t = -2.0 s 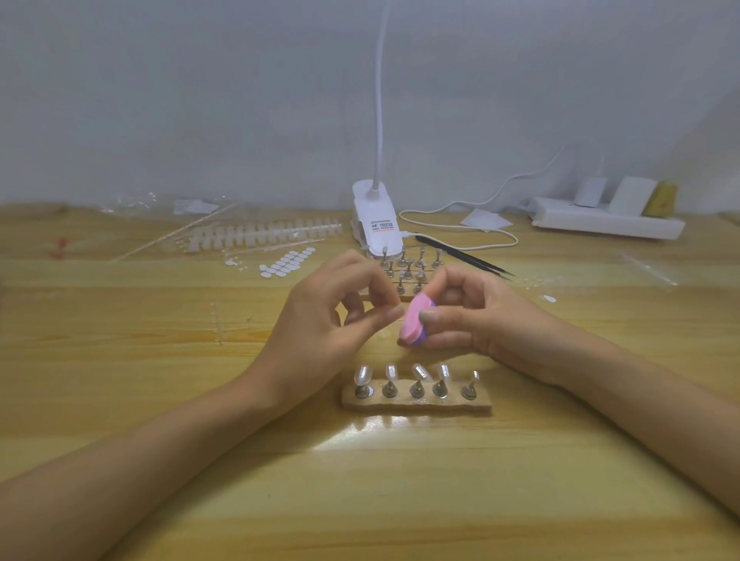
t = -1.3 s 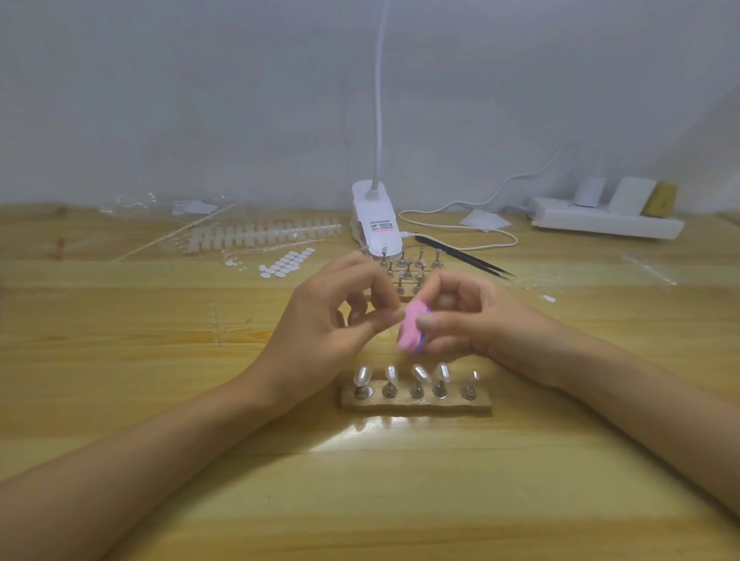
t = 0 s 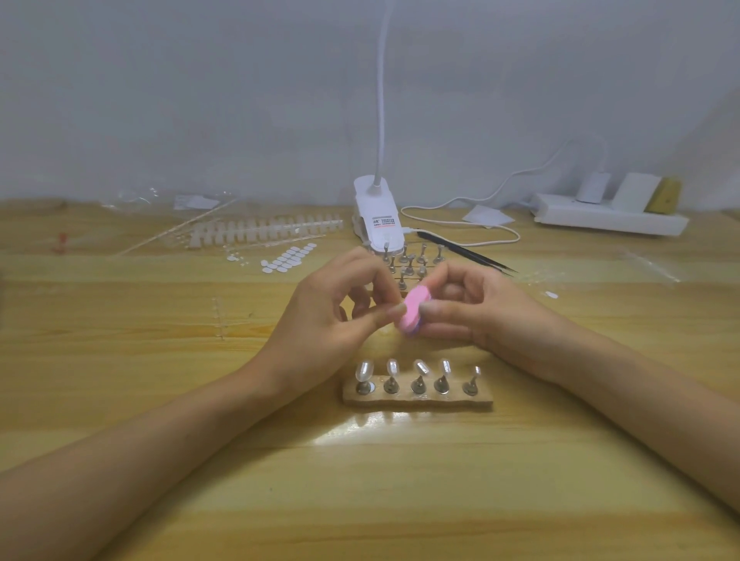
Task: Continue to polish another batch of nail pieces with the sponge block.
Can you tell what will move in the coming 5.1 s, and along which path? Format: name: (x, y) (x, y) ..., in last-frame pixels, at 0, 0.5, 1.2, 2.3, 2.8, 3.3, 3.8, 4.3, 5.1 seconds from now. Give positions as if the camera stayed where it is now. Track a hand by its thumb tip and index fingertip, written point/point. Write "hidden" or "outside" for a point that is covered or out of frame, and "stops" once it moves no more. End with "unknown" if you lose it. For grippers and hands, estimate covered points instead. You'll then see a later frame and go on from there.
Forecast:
pink sponge buffer block: (414, 309) (410, 313) (424, 299) (426, 291) (425, 293) (420, 297) (409, 320) stops
small clear nail tip: hidden hidden (393, 282) (410, 303) (410, 304) (405, 304) (403, 301) (400, 300) hidden
left hand: (408, 312)/(392, 314) (404, 312)/(389, 314) (401, 288)/(377, 292) (413, 308)/(403, 308) (413, 307)/(402, 308) (407, 308)/(396, 310) stops
right hand: (417, 312)/(416, 301) (414, 315)/(413, 303) (430, 293)/(416, 283) (425, 287)/(434, 283) (428, 290)/(430, 287) (425, 294)/(429, 288) (415, 310)/(421, 299) stops

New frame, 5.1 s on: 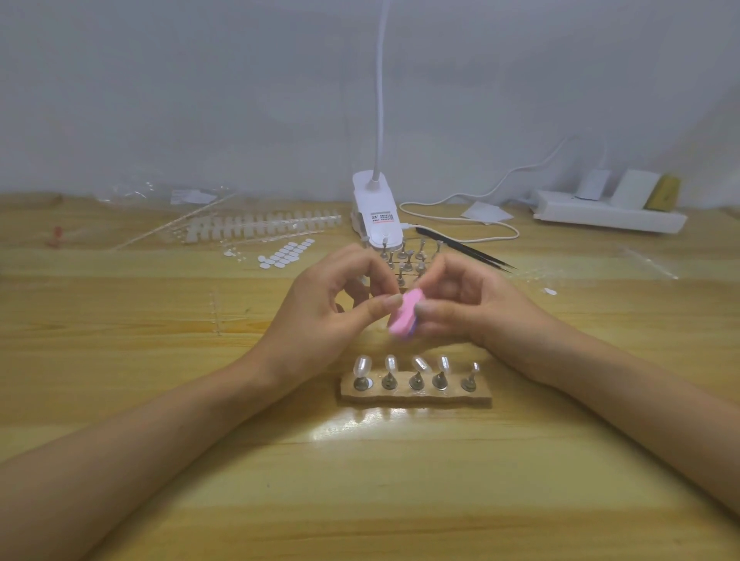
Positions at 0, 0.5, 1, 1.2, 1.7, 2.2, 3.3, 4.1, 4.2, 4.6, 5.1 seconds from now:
pink sponge buffer block: (406, 315) (403, 322) (410, 305) (404, 317) (414, 303) (411, 304) (420, 284) (399, 320) (418, 286) (415, 290) (415, 295)
right hand: (414, 306)/(421, 295) (411, 308)/(417, 298) (417, 301)/(424, 290) (414, 308)/(421, 295) (420, 289)/(425, 284) (415, 293)/(420, 289) (428, 284)/(430, 279) (413, 306)/(418, 293) (424, 289)/(429, 281) (429, 276)/(428, 275) (422, 284)/(427, 279)

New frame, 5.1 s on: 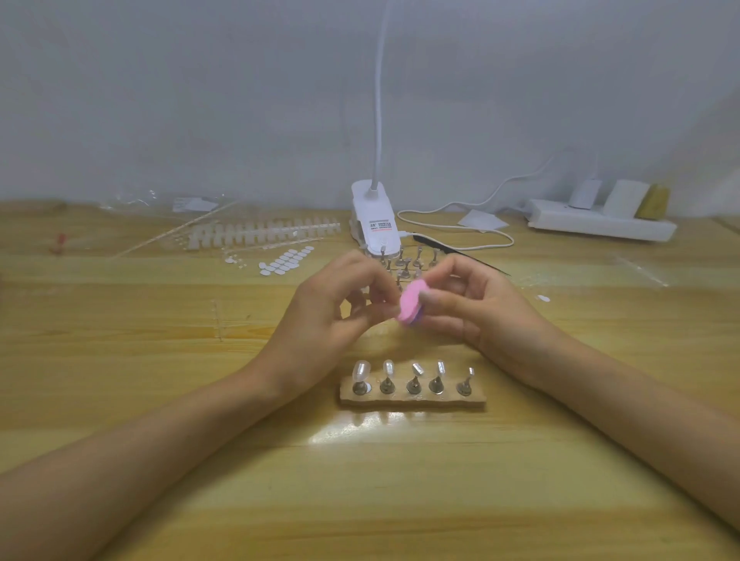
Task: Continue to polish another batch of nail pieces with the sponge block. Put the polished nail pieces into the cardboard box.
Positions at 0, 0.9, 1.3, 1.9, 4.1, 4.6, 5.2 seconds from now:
pink sponge buffer block: (412, 302) (434, 343) stops
small clear nail tip: (398, 308) (402, 308) (468, 320) (471, 375) hidden hidden hidden
left hand: (399, 310)/(396, 312) (414, 318)/(411, 321) (464, 376)/(456, 292) (507, 379)/(495, 292) unknown
right hand: (419, 291)/(424, 286) (405, 329)/(407, 309) (472, 337)/(476, 322) (469, 385)/(473, 379) unknown

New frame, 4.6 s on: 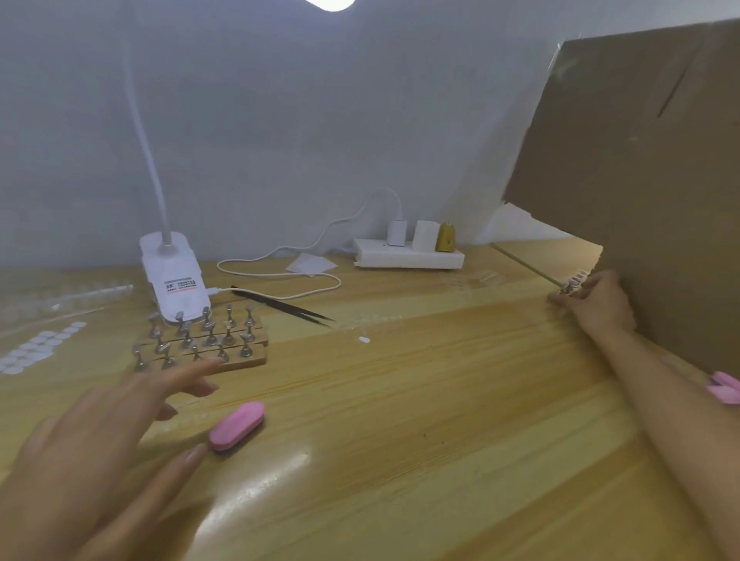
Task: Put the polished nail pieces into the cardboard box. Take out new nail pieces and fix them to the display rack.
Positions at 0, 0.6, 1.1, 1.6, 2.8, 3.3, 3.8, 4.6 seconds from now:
pink sponge buffer block: (237, 427) (237, 427) (237, 427) (237, 427) (237, 427) (233, 424) (289, 391) hidden
wooden display rack with five bare metal pegs: (199, 361) (199, 361) (199, 361) (206, 376) (165, 517) (174, 517) stops
clear plastic strip of nail tips: hidden (158, 423) (115, 425) (77, 476) (125, 454) (137, 437) (129, 429) (115, 413)

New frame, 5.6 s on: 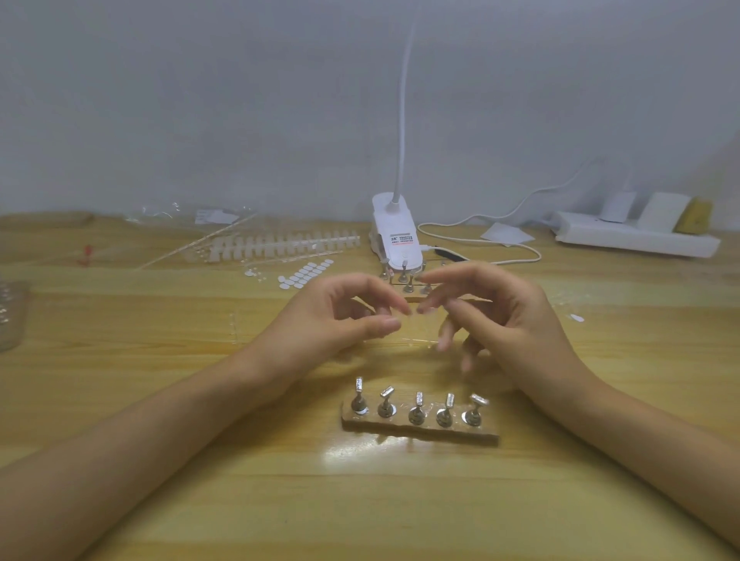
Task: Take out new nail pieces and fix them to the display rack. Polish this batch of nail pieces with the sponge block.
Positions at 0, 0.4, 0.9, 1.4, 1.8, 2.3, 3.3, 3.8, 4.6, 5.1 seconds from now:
pink sponge buffer block: hidden hidden hidden hidden hidden (504, 325) (418, 327) (428, 309) (412, 344) (425, 320)
clear plastic strip of nail tips: (414, 335) (406, 321) (410, 315) (452, 360) (437, 365) (434, 359) stops
clear nail tip: hidden hidden hidden (383, 303) (382, 301) (391, 319) (406, 316) (409, 317) (406, 320) (406, 324)
left hand: (404, 321)/(409, 314) (395, 306)/(387, 297) (399, 304)/(387, 286) (381, 295)/(383, 282) (394, 308)/(388, 291) (396, 319)/(402, 299) (406, 318)/(408, 298) (408, 325)/(404, 304) (411, 326)/(398, 309) (412, 326)/(400, 311)
right hand: (441, 301)/(424, 286) (429, 319)/(427, 300) (438, 317)/(442, 304) (447, 332)/(428, 321) (451, 361)/(439, 340) (503, 324)/(499, 322) (423, 323)/(423, 310) (435, 311)/(429, 303) (420, 332)/(420, 322) (424, 317)/(423, 309)

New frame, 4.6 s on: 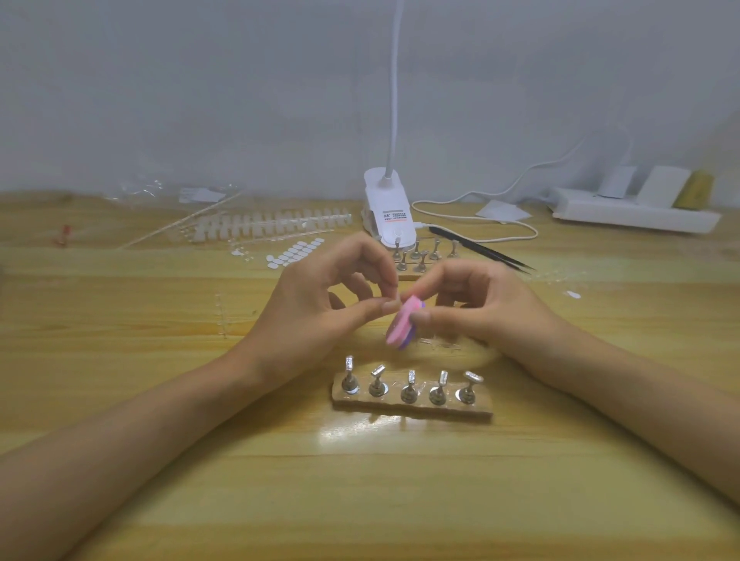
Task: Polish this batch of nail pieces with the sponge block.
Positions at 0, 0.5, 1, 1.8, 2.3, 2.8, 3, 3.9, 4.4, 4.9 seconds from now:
pink sponge buffer block: (405, 322) (418, 297) (428, 285) (411, 311) (419, 291) (417, 302) (418, 293) (413, 310) (404, 329) (413, 300)
right hand: (414, 310)/(414, 300) (418, 294)/(416, 286) (425, 284)/(425, 279) (414, 297)/(412, 296) (423, 286)/(418, 287) (418, 293)/(418, 293) (421, 290)/(418, 287) (415, 299)/(412, 296) (411, 307)/(405, 303) (417, 293)/(406, 291)

